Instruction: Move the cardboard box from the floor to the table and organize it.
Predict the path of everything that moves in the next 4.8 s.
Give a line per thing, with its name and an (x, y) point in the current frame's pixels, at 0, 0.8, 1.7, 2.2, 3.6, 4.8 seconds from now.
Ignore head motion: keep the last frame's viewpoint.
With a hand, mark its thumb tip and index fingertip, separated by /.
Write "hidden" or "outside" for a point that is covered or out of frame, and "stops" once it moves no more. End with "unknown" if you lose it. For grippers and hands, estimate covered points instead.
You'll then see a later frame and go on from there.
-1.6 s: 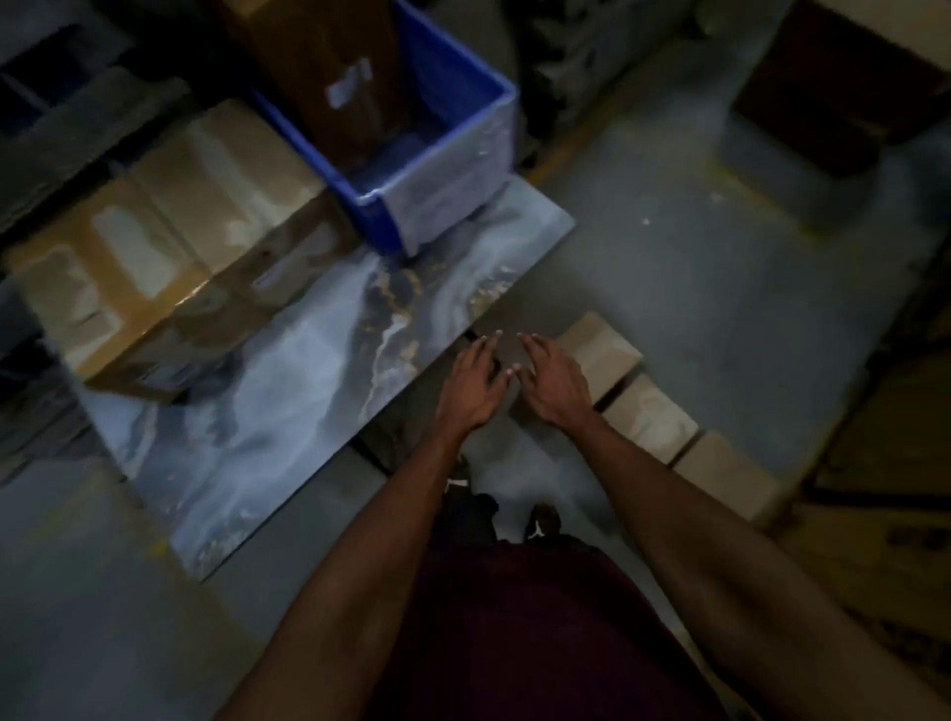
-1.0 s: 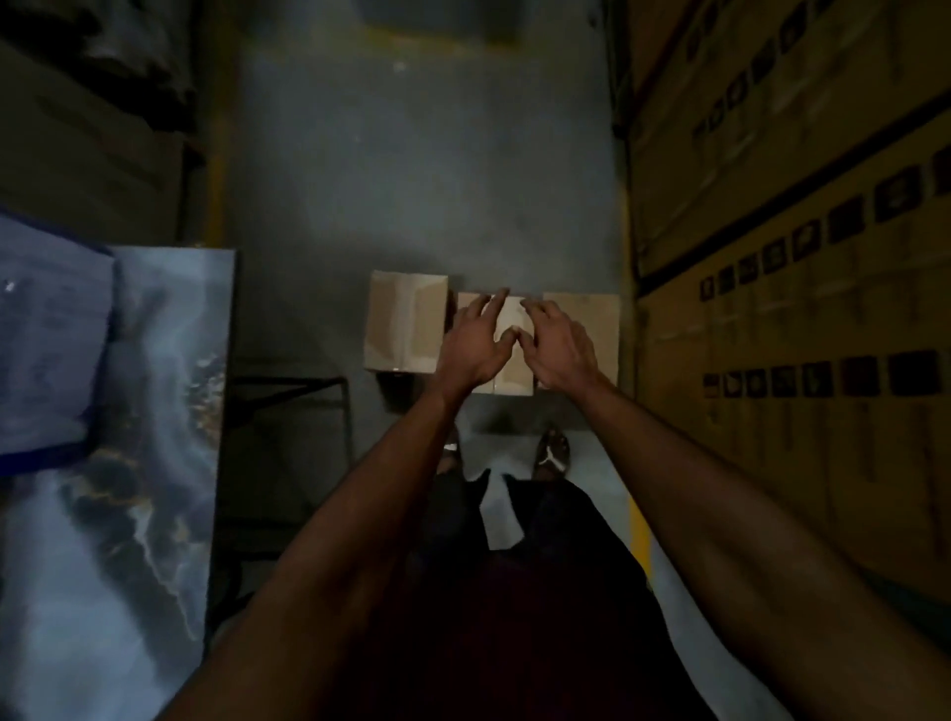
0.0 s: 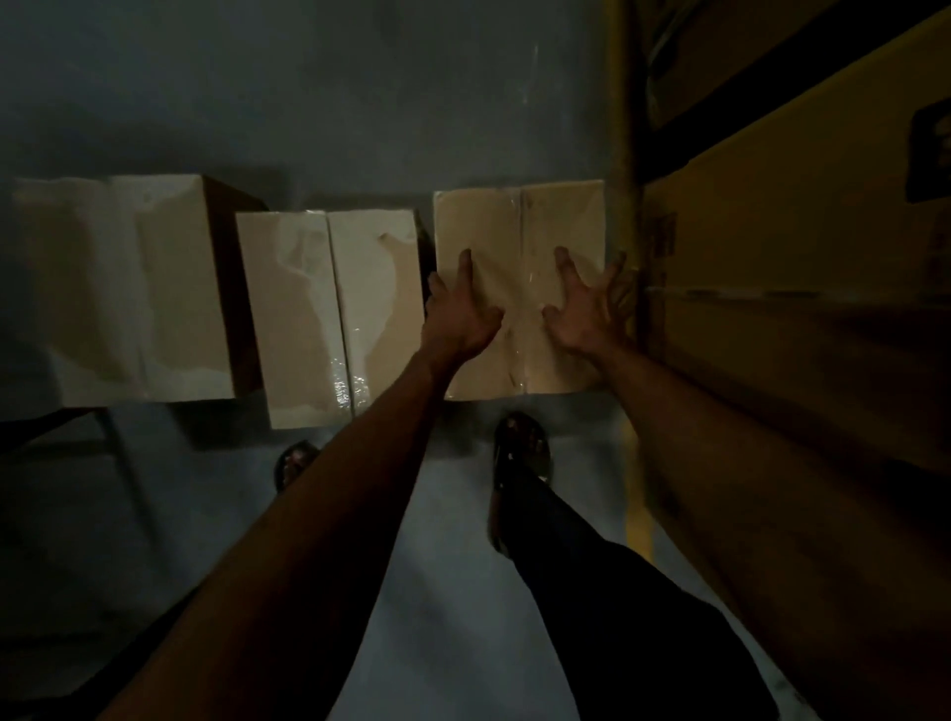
brown taped PICO cardboard box: (522, 290) (289, 393) hidden hidden hidden hidden

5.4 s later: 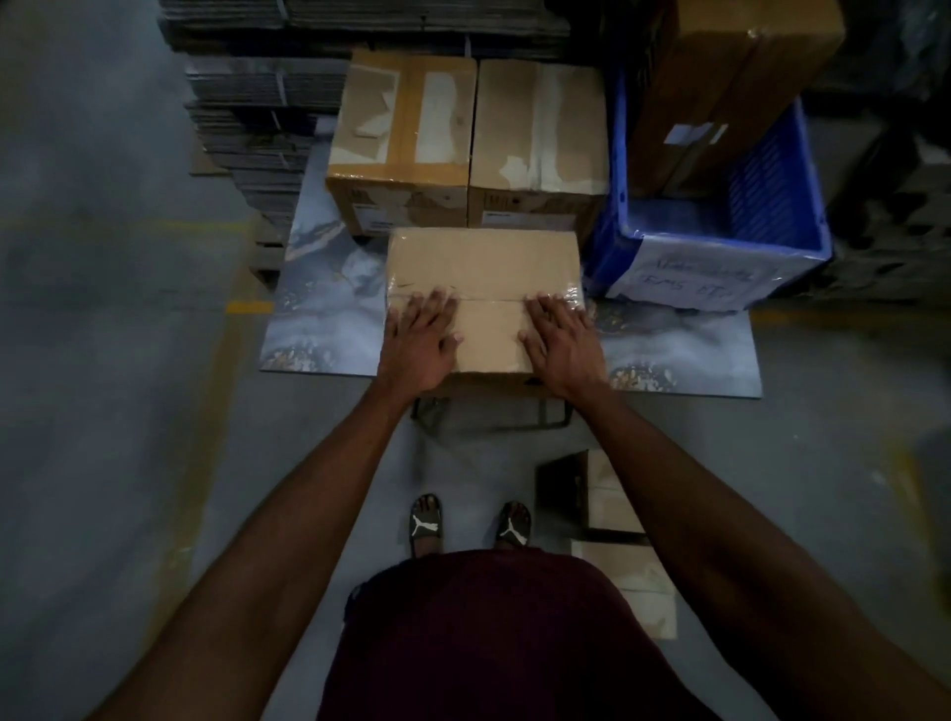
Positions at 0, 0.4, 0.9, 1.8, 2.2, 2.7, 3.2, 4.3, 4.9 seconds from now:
left hand: (456, 335)/(450, 295) (446, 339)/(434, 306) (447, 352)/(439, 321) (477, 350)/(477, 318) (478, 343)/(476, 308) (475, 324)/(474, 300) (483, 291)/(474, 259) (466, 274)/(460, 232) (433, 279)/(427, 247)
right hand: (525, 331)/(535, 300) (535, 339)/(554, 305) (535, 351)/(544, 321) (492, 352)/(502, 325) (491, 338)/(499, 308) (495, 322)/(499, 307) (497, 278)/(498, 260) (507, 262)/(515, 232) (544, 281)/(555, 250)

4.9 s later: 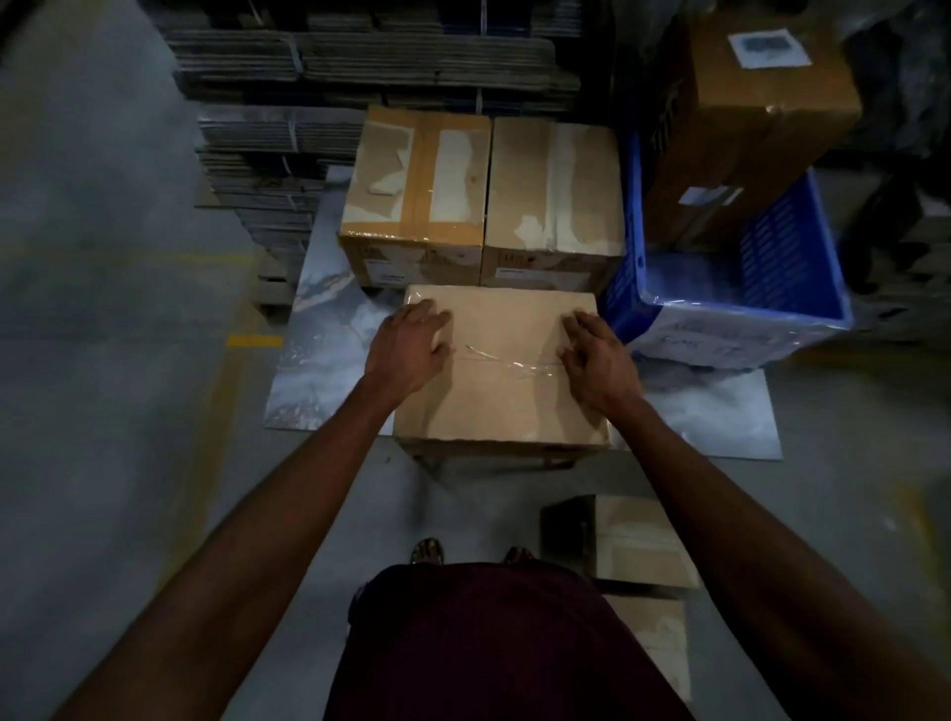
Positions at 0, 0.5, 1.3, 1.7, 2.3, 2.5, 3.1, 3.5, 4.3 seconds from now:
brown taped PICO cardboard box: (502, 367) (501, 375) (508, 382) (505, 357) (508, 342) stops
left hand: (449, 344)/(443, 311) (444, 406)/(433, 373) (455, 355)/(412, 287) (481, 334)/(453, 276) (508, 320)/(492, 268) (506, 321)/(491, 269) (481, 328)/(474, 268) (470, 337)/(465, 278) (489, 343)/(475, 291)
right hand: (563, 348)/(573, 315) (570, 410)/(578, 380) (568, 355)/(624, 293) (564, 329)/(591, 279) (513, 313)/(528, 272) (511, 312)/(524, 275) (547, 317)/(559, 274) (563, 324)/(577, 280) (548, 333)/(569, 295)

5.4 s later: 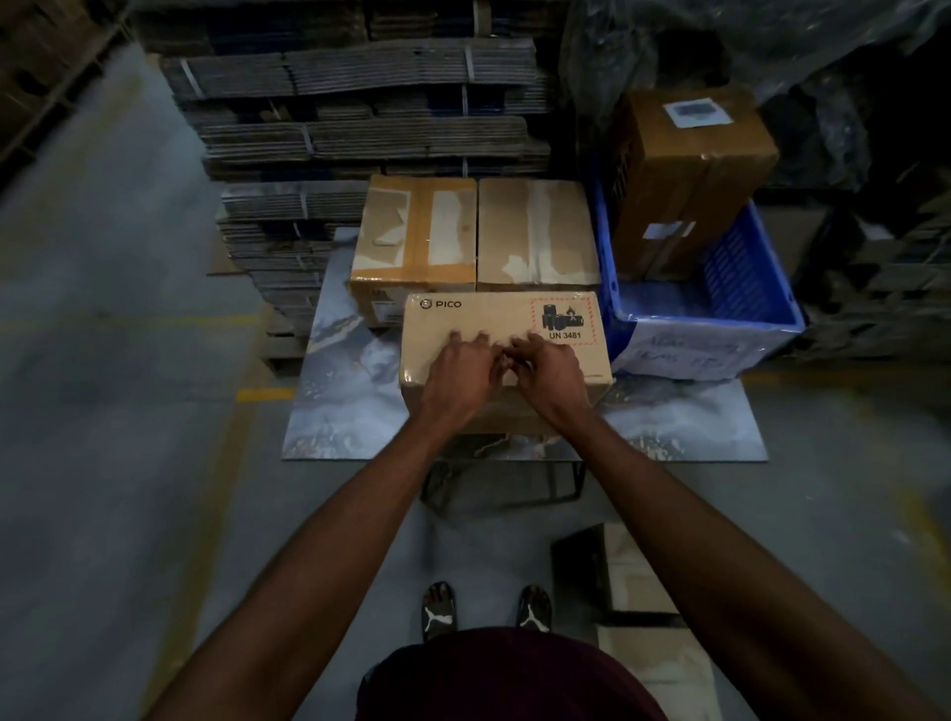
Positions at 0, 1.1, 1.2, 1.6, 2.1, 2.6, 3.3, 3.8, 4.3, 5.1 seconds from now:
brown taped PICO cardboard box: (504, 360) (504, 360) (505, 360) (505, 362) (505, 400) (498, 371) stops
left hand: (501, 360)/(491, 342) (472, 384)/(465, 360) (472, 382)/(465, 360) (462, 385)/(446, 363) (448, 384)/(408, 331) (447, 379)/(434, 340) (482, 350)/(476, 318) (492, 351)/(486, 311) (483, 349)/(474, 311) (451, 364)/(450, 347)
right hand: (514, 361)/(507, 345) (562, 374)/(560, 352) (562, 374)/(560, 350) (578, 385)/(583, 353) (569, 376)/(609, 328) (557, 386)/(574, 349) (503, 354)/(507, 318) (493, 348)/(497, 312) (512, 344)/(518, 307) (545, 362)/(546, 337)

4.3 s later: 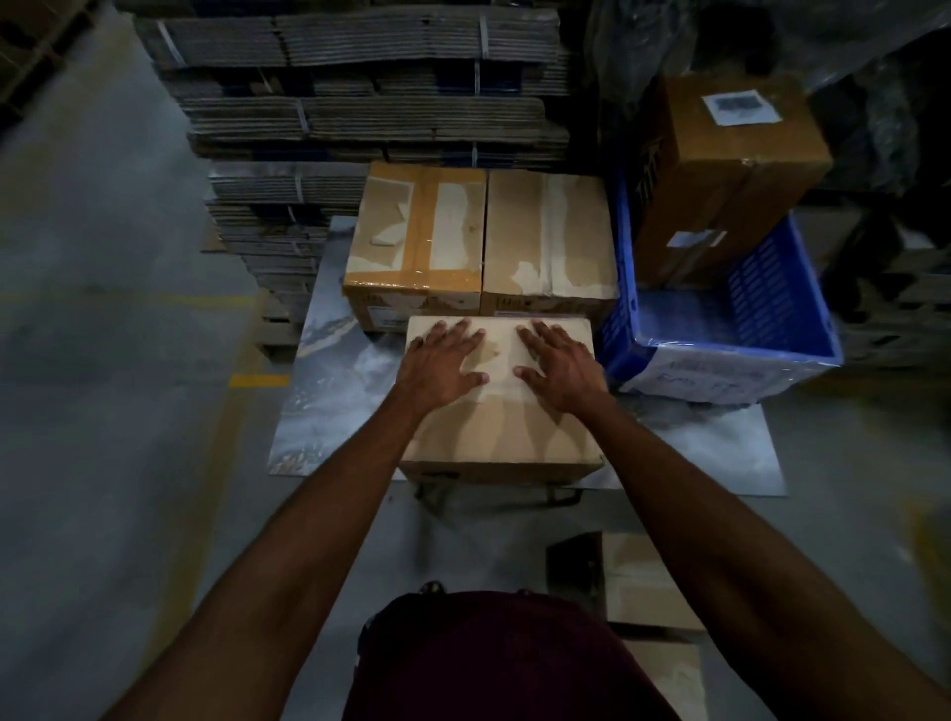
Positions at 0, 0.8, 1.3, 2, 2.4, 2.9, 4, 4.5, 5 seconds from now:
left hand: (486, 372)/(478, 327) (451, 386)/(450, 365) (463, 421)/(461, 385) (496, 438)/(489, 397) (493, 450)/(491, 407) (491, 458)/(494, 423) (453, 490)/(466, 471) (443, 484)/(457, 462) (430, 483)/(449, 458)
right hand: (518, 366)/(527, 324) (554, 389)/(556, 360) (540, 414)/(546, 380) (504, 438)/(507, 395) (505, 448)/(508, 406) (511, 460)/(510, 423) (544, 488)/(535, 463) (557, 487)/(547, 460) (563, 483)/(559, 457)

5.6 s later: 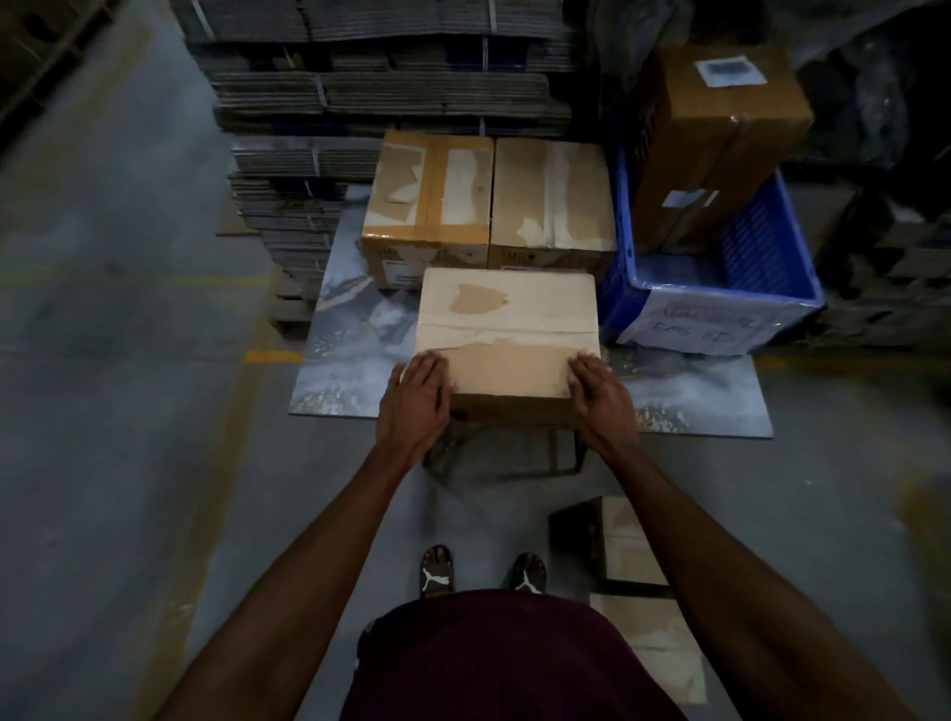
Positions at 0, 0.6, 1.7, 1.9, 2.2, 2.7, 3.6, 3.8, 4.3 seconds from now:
brown taped PICO cardboard box: (508, 339) (509, 337) (507, 332) (508, 331) (507, 334) (512, 340) (510, 306) stops
left hand: (444, 380)/(439, 359) (459, 345)/(447, 320) (481, 318)/(471, 285) (468, 342)/(451, 312) (462, 352)/(441, 322) (460, 319)/(417, 272) (486, 286)/(479, 252) (513, 279)/(502, 244) (492, 284)/(487, 249)
right hand: (571, 379)/(575, 358) (562, 354)/(572, 334) (530, 323)/(548, 290) (547, 349)/(570, 317) (547, 357)/(573, 325) (554, 324)/(616, 269) (543, 279)/(560, 250) (520, 276)/(528, 244) (539, 282)/(549, 249)

